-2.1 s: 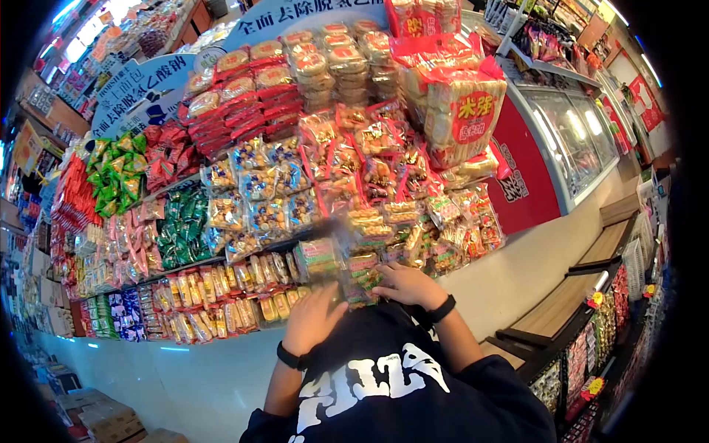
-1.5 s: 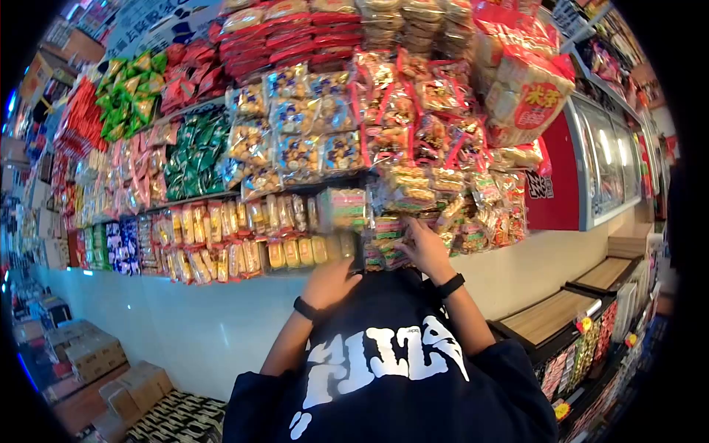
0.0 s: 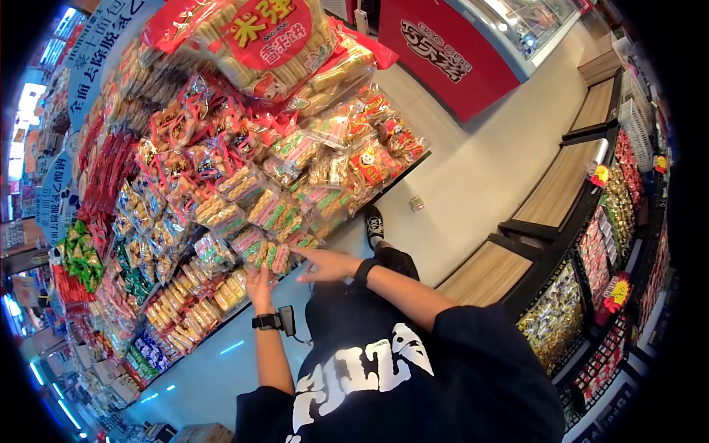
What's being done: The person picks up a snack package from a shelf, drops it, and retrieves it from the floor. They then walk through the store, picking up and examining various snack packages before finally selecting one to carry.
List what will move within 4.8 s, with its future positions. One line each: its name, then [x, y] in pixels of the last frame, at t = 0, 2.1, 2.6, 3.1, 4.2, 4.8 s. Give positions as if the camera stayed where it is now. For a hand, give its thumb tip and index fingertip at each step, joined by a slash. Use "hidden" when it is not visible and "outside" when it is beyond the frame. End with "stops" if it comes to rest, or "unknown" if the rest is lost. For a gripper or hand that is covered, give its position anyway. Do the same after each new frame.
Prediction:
small clear snack pack with green and pink label: [417, 204] [417, 204] [425, 201] [435, 198] [440, 170] [224, 215]

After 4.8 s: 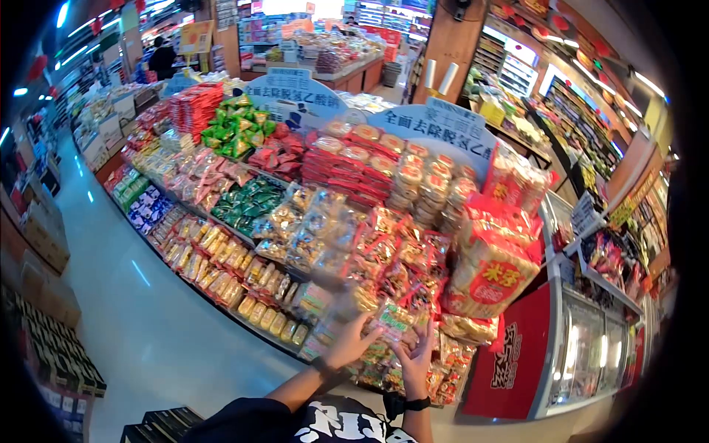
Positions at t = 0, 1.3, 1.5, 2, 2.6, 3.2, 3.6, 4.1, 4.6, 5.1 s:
small clear snack pack with green and pink label: [399, 330] [385, 346] hidden hidden hidden hidden hidden hidden hidden hidden
left hand: [382, 331]/[377, 311] [384, 353]/[378, 340] [355, 374]/[351, 365] [259, 390]/[265, 380] [137, 346]/[142, 341] [98, 286]/[103, 298] [97, 261]/[101, 274] [86, 242]/[89, 242] [92, 228]/[96, 228] [98, 215]/[102, 217]
right hand: [395, 347]/[433, 321] [370, 381]/[367, 368] [337, 432]/[325, 422] [242, 425]/[243, 410] [145, 385]/[149, 381] [94, 299]/[96, 305] [94, 276]/[95, 283] [109, 226]/[116, 227] [117, 240]/[125, 243] [133, 217]/[140, 212]

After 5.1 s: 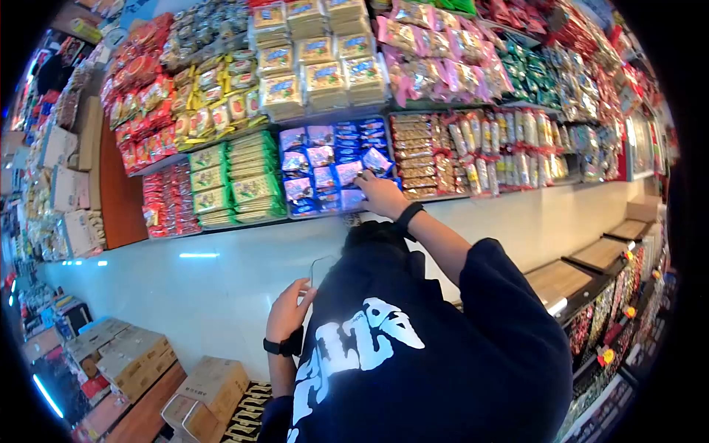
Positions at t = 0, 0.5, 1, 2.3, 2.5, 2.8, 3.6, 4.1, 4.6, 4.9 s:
left hand: [315, 290]/[308, 280] [309, 240]/[301, 231] [317, 218]/[310, 210] [335, 209]/[326, 202] [334, 211]/[325, 204] [337, 219]/[329, 209] [335, 290]/[339, 280] [303, 285]/[315, 284] [383, 283]/[388, 287] [423, 269]/[428, 272]
right hand: [361, 203]/[358, 183] [363, 201]/[359, 184] [362, 197]/[355, 182] [359, 183]/[358, 182] [362, 185]/[364, 185] [366, 192]/[366, 186] [373, 274]/[381, 271] [341, 378]/[343, 360] [392, 376]/[398, 366] [454, 352]/[448, 345]

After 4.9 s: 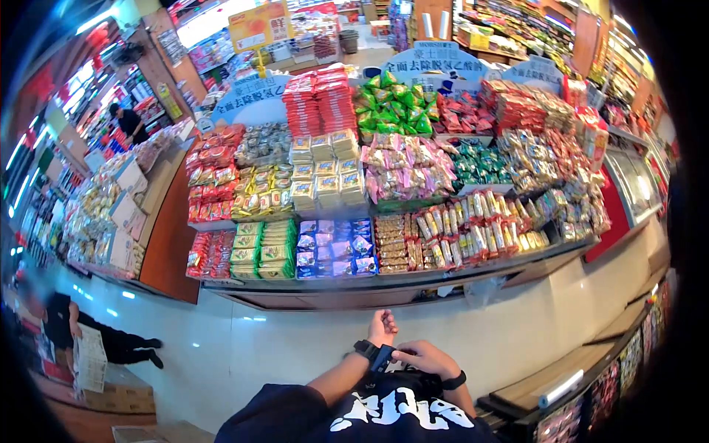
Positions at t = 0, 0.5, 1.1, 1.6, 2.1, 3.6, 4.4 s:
left hand: [383, 310]/[388, 312] [400, 298]/[406, 299] [383, 231]/[388, 230] [415, 198]/[419, 200] [468, 177]/[467, 178] [459, 183]/[462, 187] [408, 220]/[408, 228]
right hand: [395, 355]/[395, 358] [457, 299]/[454, 302] [443, 213]/[441, 216] [464, 180]/[462, 184] [473, 175]/[478, 174] [487, 177]/[487, 177] [465, 241]/[465, 240]

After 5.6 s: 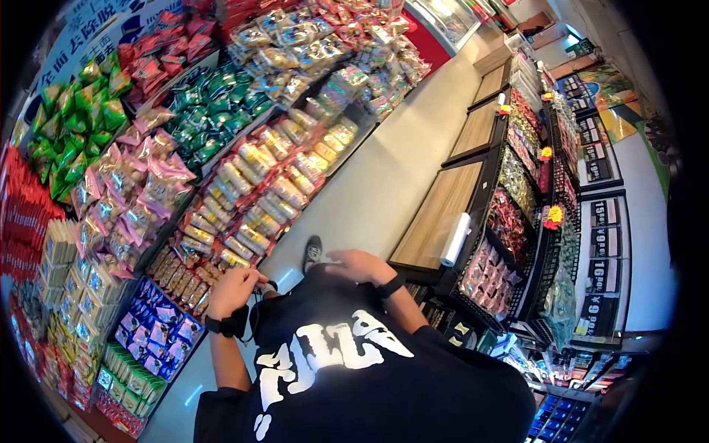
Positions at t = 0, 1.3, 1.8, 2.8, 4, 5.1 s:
left hand: [256, 275]/[263, 280] [413, 155]/[404, 156] [403, 115]/[395, 116] [472, 108]/[468, 110] [453, 34]/[452, 39] outside
right hand: [329, 269]/[330, 257] [444, 174]/[439, 171] [436, 126]/[431, 125] [491, 98]/[483, 96] [458, 26]/[456, 28] outside

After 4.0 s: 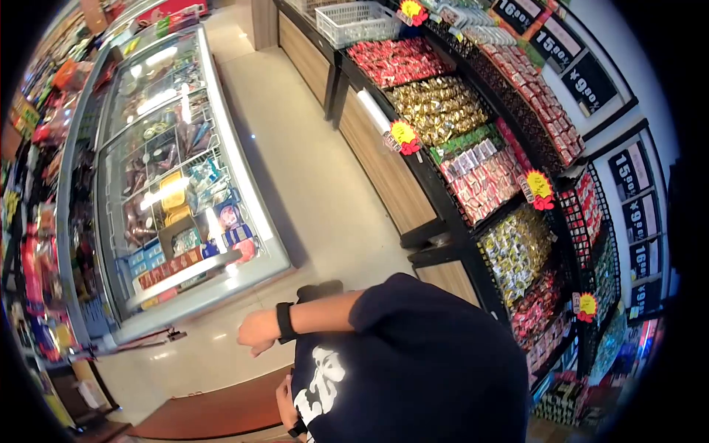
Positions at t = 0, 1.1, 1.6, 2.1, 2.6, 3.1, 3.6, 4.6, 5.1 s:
left hand: [290, 377]/[302, 379] [121, 399]/[125, 396] [78, 377]/[89, 384] [65, 382]/[78, 387] [66, 406]/[73, 407] unknown
right hand: [258, 355]/[256, 340] [115, 405]/[118, 401] [87, 389]/[91, 385] [76, 381]/[80, 377] [72, 404]/[73, 402] unknown

